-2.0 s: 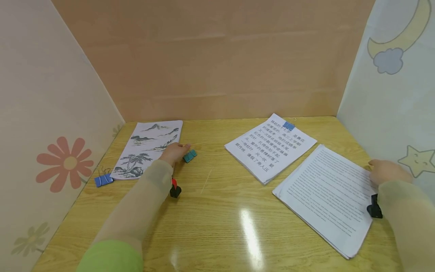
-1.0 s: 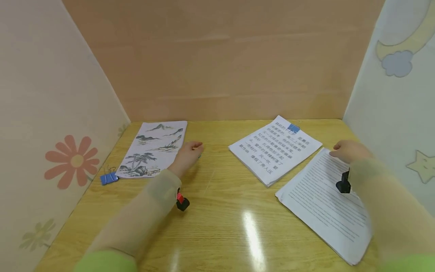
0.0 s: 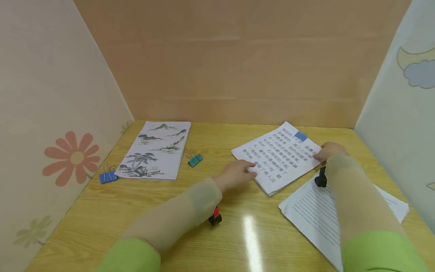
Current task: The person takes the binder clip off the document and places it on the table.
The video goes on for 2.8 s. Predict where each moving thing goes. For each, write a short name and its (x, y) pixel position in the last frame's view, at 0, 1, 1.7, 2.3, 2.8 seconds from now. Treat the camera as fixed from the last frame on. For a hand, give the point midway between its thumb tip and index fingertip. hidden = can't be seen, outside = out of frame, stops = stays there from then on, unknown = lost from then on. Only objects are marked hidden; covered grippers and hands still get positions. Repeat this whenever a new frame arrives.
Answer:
paper stack with large Chinese text: (279, 157) (258, 172) (245, 179) (238, 183) hidden
blue binder clip: (301, 136) (269, 135) (250, 133) (235, 134) hidden
left hand: (261, 171) (253, 152) (234, 128) (230, 123) unknown
right hand: (324, 154) (295, 144) (277, 139) (264, 136) unknown

